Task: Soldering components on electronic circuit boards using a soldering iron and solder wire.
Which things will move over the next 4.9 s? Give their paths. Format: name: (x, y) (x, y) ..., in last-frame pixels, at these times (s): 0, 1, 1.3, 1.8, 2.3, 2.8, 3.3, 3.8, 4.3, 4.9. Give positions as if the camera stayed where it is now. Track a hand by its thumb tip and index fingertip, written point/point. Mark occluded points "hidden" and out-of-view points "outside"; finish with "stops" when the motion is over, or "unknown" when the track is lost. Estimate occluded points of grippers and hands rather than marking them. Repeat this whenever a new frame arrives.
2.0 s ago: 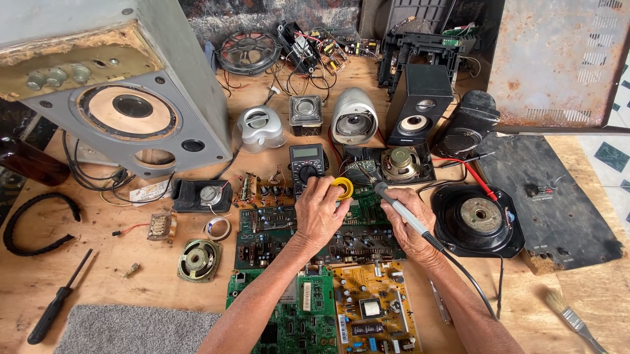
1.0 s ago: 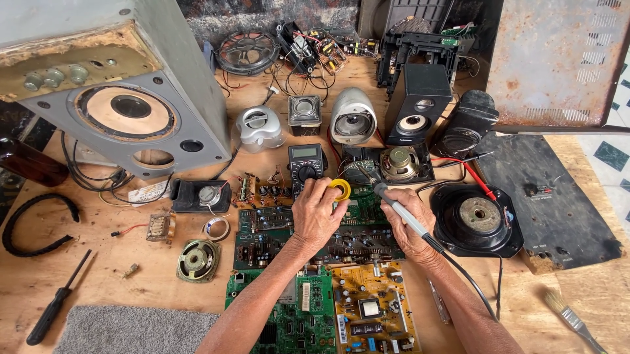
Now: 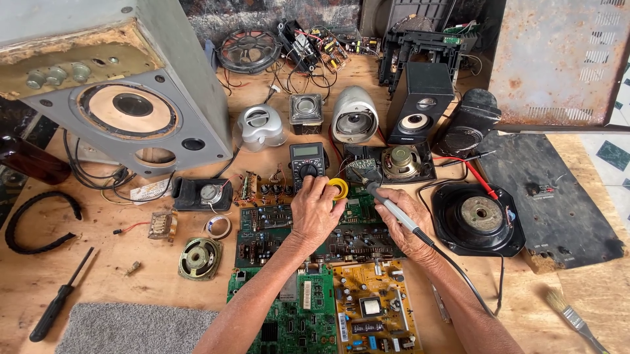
yellow solder wire spool: (337, 189) (337, 190) (337, 189) (335, 190) (339, 191) (329, 193) (308, 203) (271, 201) (291, 195) (333, 185)
grey corded soldering iron: (394, 208) (394, 208) (393, 208) (391, 209) (401, 203) (420, 202) (455, 192) (443, 201) (435, 180) (432, 163)
left hand: (343, 198)/(333, 196) (343, 200)/(333, 196) (343, 200)/(333, 195) (344, 198)/(334, 196) (344, 200)/(335, 199) (332, 203)/(325, 202) (315, 211)/(308, 206) (281, 210)/(275, 206) (305, 208)/(299, 200) (340, 200)/(332, 193)
right hand: (379, 202)/(379, 191) (379, 201)/(379, 190) (378, 202)/(378, 190) (378, 203)/(378, 191) (384, 197)/(386, 185) (397, 199)/(397, 191) (438, 182)/(434, 189) (410, 189)/(426, 201) (408, 163)/(419, 185) (410, 160)/(415, 165)

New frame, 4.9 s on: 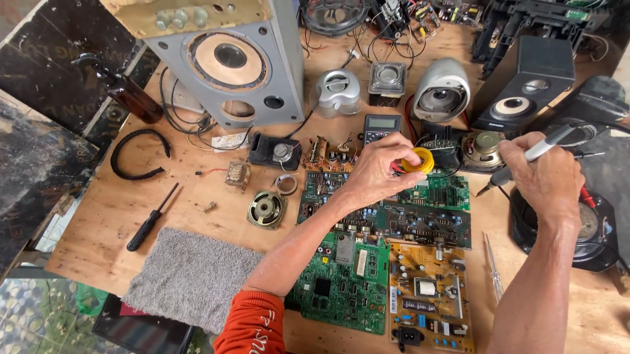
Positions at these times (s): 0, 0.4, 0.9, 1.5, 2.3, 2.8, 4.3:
grey corded soldering iron: (532, 154) (521, 153) (533, 164) (514, 150) (546, 190) (533, 180) (535, 169)
right hand: (505, 148)/(507, 154) (491, 144)/(500, 158) (489, 151)/(497, 172) (492, 159)/(500, 157) (516, 175)/(528, 167) (509, 165)/(517, 162) (514, 154)/(517, 156)

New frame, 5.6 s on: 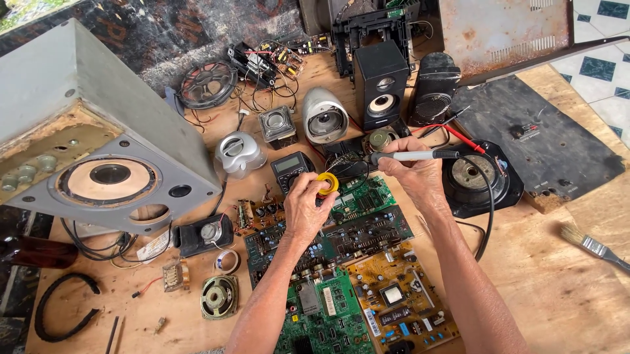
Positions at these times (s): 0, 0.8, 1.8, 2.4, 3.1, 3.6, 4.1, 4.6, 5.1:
grey corded soldering iron: (406, 155) (390, 162) (374, 174) (372, 173) (373, 171) (374, 171) (371, 172) (370, 171) (376, 170)
right hand: (377, 158)/(387, 149) (363, 166)/(366, 157) (354, 169)/(352, 165) (354, 168)/(352, 162) (353, 170)/(351, 163) (354, 169)/(354, 163) (352, 168)/(352, 163) (349, 170)/(348, 164) (354, 168)/(353, 161)

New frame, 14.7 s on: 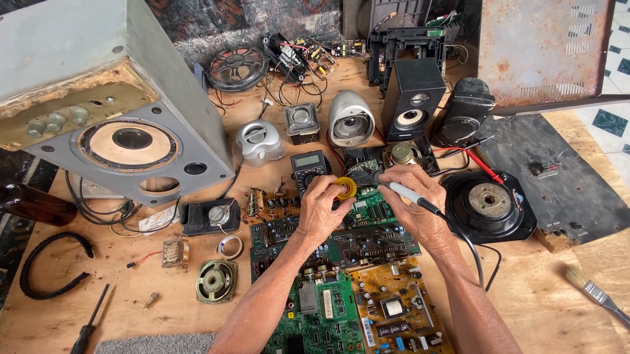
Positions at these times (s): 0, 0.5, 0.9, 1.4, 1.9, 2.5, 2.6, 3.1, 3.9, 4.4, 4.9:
grey corded soldering iron: (400, 189) (400, 189) (400, 189) (402, 188) (402, 188) (402, 189) (401, 190) (408, 201) (412, 206) (415, 204) (417, 203)
right hand: (379, 184)/(380, 177) (380, 183)/(381, 177) (381, 182)/(381, 176) (382, 182)/(382, 176) (381, 183)/(382, 177) (381, 183)/(382, 177) (381, 183)/(382, 177) (387, 188)/(390, 182) (390, 193)/(397, 190) (393, 192)/(400, 189) (396, 190)/(402, 186)

